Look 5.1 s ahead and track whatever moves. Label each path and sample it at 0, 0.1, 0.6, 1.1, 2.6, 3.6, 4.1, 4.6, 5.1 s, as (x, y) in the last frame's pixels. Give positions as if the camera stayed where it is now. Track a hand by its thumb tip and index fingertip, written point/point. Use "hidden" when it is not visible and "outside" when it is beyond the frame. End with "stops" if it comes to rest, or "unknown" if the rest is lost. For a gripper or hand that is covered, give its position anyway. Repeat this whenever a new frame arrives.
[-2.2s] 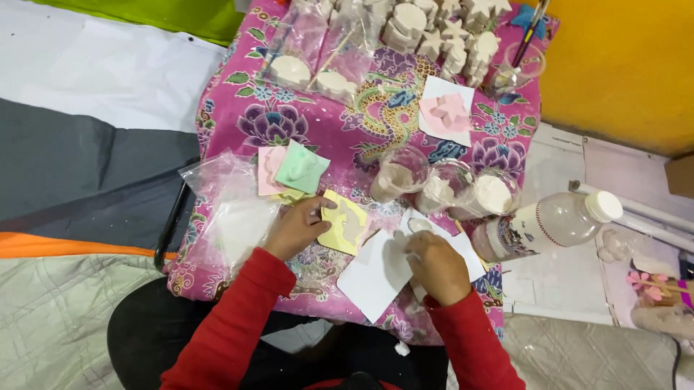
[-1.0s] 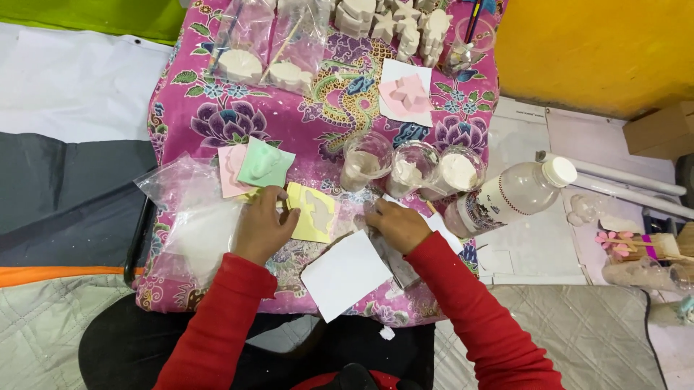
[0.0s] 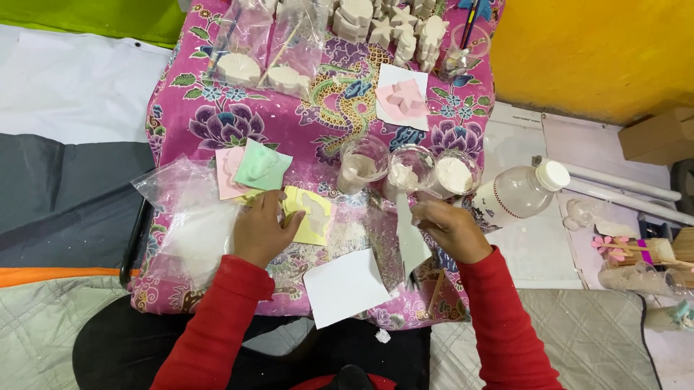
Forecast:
yellow silicone mold: (308, 216) (309, 216) (309, 216) (309, 216) (309, 216) (306, 218) (308, 223) (310, 230) (311, 236)
white rectangular card: (346, 287) (346, 287) (346, 287) (346, 287) (338, 300) (369, 290) stops
white paper sheets with zigzag cut: (410, 238) (403, 239) (392, 243) (387, 238) (368, 242) stops
small plaster-coated spoon: hidden hidden (383, 211) (385, 220) (379, 226) stops
small folded sandpaper piece: hidden hidden hidden (403, 273) (420, 263) stops
left hand: (300, 215)/(281, 199) (305, 215)/(291, 202) (384, 267)/(361, 221) (365, 259)/(350, 220) (343, 284)/(332, 278) (292, 229)/(287, 218) (298, 243)/(295, 231) (300, 248)/(299, 236) (285, 237)/(275, 222)
right hand: (421, 224)/(409, 220) (408, 227)/(404, 227) (390, 230)/(391, 223) (402, 266)/(403, 258) (357, 315)/(351, 298) (344, 262)/(342, 244) (337, 241)/(333, 235) (343, 240)/(340, 233) (341, 249)/(343, 236)

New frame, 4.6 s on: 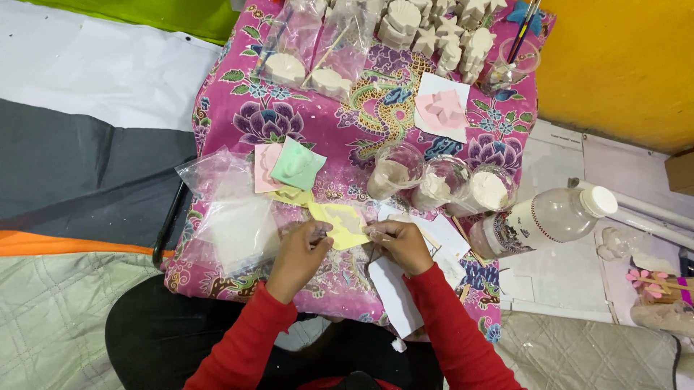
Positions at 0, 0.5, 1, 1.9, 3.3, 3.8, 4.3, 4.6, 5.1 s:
white rectangular card: (396, 295) (396, 295) (396, 295) (396, 295) (400, 290) (398, 322) (365, 299) (354, 227) (343, 220)
left hand: (329, 241)/(329, 230) (315, 229)/(306, 213) (318, 222)/(312, 205) (323, 231)/(320, 214) (319, 246)/(308, 227) (371, 326)/(372, 274) (343, 292)/(335, 271) (325, 224)/(314, 196) (317, 214)/(312, 202)
right hand: (371, 238)/(368, 230) (367, 246)/(370, 233) (373, 229)/(378, 218) (376, 227)/(379, 216) (409, 315)/(432, 285) (411, 343)/(421, 343) (394, 311)/(403, 291) (383, 231)/(399, 215) (370, 226)/(373, 219)

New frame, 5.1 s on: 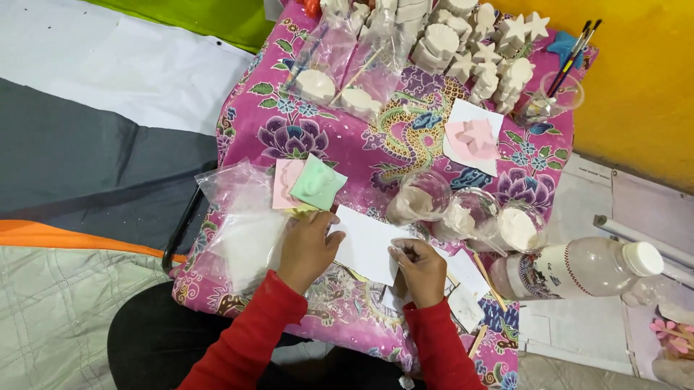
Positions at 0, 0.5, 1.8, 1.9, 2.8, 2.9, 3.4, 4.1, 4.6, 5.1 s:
yellow silicone mold: hidden hidden hidden hidden hidden hidden hidden (339, 265) (338, 284) (398, 168)
white rectangular card: (367, 245) (366, 245) (370, 246) (370, 245) (371, 247) (371, 248) (370, 251) (346, 251) (345, 270) (397, 151)
left hand: (341, 236)/(336, 223) (341, 233)/(332, 212) (353, 264)/(373, 238) (354, 263)/(374, 238) (359, 263)/(375, 238) (359, 264)/(375, 239) (357, 268)/(371, 243) (332, 263)/(335, 254) (333, 282)/(339, 273) (394, 168)/(388, 146)
right hand: (392, 253)/(396, 245) (390, 252)/(399, 244) (413, 285)/(415, 281) (399, 309)/(394, 285) (369, 304)/(375, 289) (368, 306)/(370, 284) (371, 300)/(377, 283) (374, 294)/(371, 272) (354, 283)/(375, 250) (423, 153)/(430, 125)

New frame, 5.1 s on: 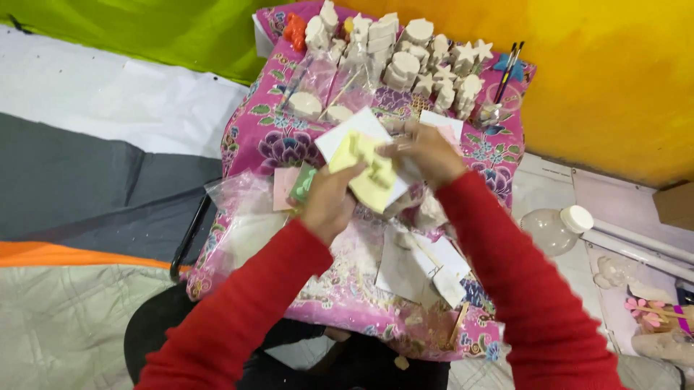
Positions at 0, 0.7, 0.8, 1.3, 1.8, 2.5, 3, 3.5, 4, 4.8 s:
yellow silicone mold: (363, 169) (386, 135) (387, 134) (389, 136) (390, 134) (386, 130) (389, 126) (390, 131) (392, 131) (386, 125)
white rectangular card: (361, 156) (380, 124) (381, 123) (387, 125) (386, 121) (384, 119) (386, 117) (387, 125) (387, 121) (391, 118)
left hand: (360, 169)/(354, 154) (374, 129)/(360, 129) (376, 127)/(360, 123) (377, 138)/(373, 127) (376, 138)/(371, 130) (370, 129)/(362, 117) (357, 136)/(360, 123) (357, 135)/(352, 111) (357, 135)/(360, 120) (433, 152)/(430, 153)
right hand: (380, 153)/(385, 133) (391, 119)/(388, 107) (390, 120)/(386, 109) (389, 125)/(385, 113) (390, 124)/(380, 109) (386, 122)/(379, 108) (371, 90)/(370, 87) (368, 123)/(368, 113) (383, 120)/(378, 117) (456, 124)/(456, 125)

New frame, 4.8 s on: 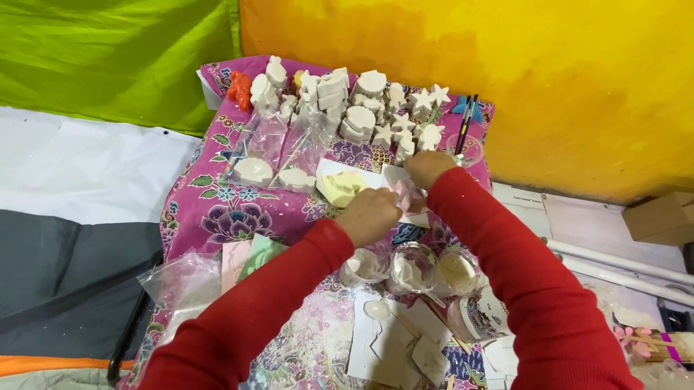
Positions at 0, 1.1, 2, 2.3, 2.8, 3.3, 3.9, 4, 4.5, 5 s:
yellow silicone mold: (342, 187) (342, 187) (352, 186) stops
left hand: (394, 213)/(392, 214) (404, 213)/(403, 217) (331, 199)/(331, 203) (334, 198)/(335, 202) (348, 211)/(336, 204) (347, 220)/(338, 209) (296, 251)/(283, 256) (262, 263)/(258, 264) (218, 308)/(208, 294) (169, 316)/(155, 327)
right hand: (419, 173)/(419, 174) (418, 164)/(416, 173) (371, 168)/(371, 167) (375, 166)/(375, 163) (375, 171)/(371, 168) (372, 170)/(369, 170) (398, 194)/(399, 183) (400, 238)/(396, 220) (309, 361)/(301, 350) (319, 373)/(313, 355)

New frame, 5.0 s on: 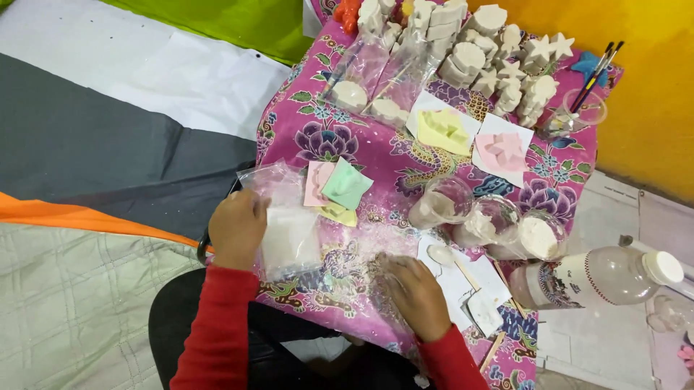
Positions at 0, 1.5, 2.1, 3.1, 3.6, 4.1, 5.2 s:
small folded sandpaper piece: (484, 312) (484, 312) (484, 312) (484, 312) (484, 312) (467, 291) (481, 293)
white plaster star: hidden hidden hidden (426, 175) (389, 218) (381, 215) (375, 213)
left hand: (263, 201)/(251, 208) (405, 190)/(406, 185) (406, 190)/(404, 181) (386, 193)/(389, 189) (385, 210)/(388, 204) (371, 212)/(372, 198) (371, 213)/(372, 201)
right hand: (385, 278)/(382, 262) (514, 34)/(509, 39) (517, 50)/(526, 36) (423, 200)/(428, 143) (384, 237)/(394, 207) (465, 283)/(463, 274) (473, 306)/(490, 283)

